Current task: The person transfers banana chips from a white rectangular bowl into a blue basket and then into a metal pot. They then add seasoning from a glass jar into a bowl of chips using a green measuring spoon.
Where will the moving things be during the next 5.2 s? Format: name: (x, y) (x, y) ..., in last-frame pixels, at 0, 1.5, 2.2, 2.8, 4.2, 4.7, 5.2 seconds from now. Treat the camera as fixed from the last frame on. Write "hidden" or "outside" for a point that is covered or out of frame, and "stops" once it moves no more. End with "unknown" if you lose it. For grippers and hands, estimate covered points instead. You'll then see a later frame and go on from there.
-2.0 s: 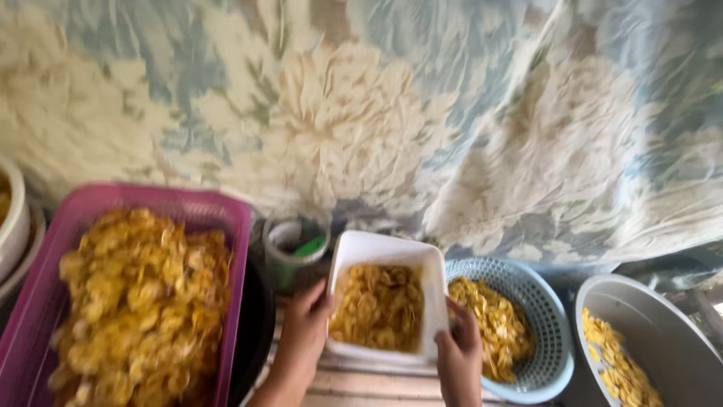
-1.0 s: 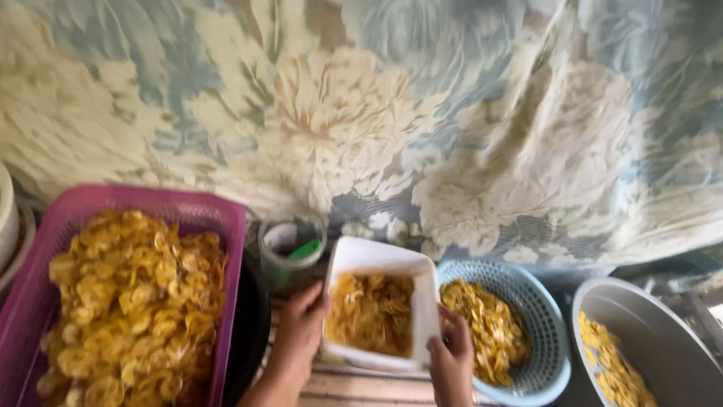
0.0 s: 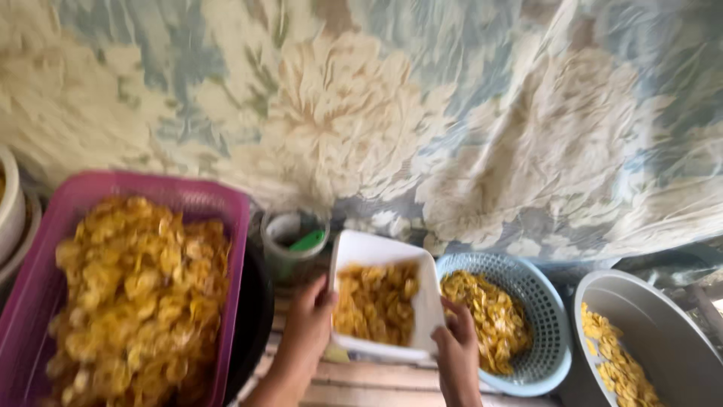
white rectangular bowl of banana chips: (385, 296) (382, 294) (386, 284) (385, 306) (389, 280) (391, 292) (395, 285)

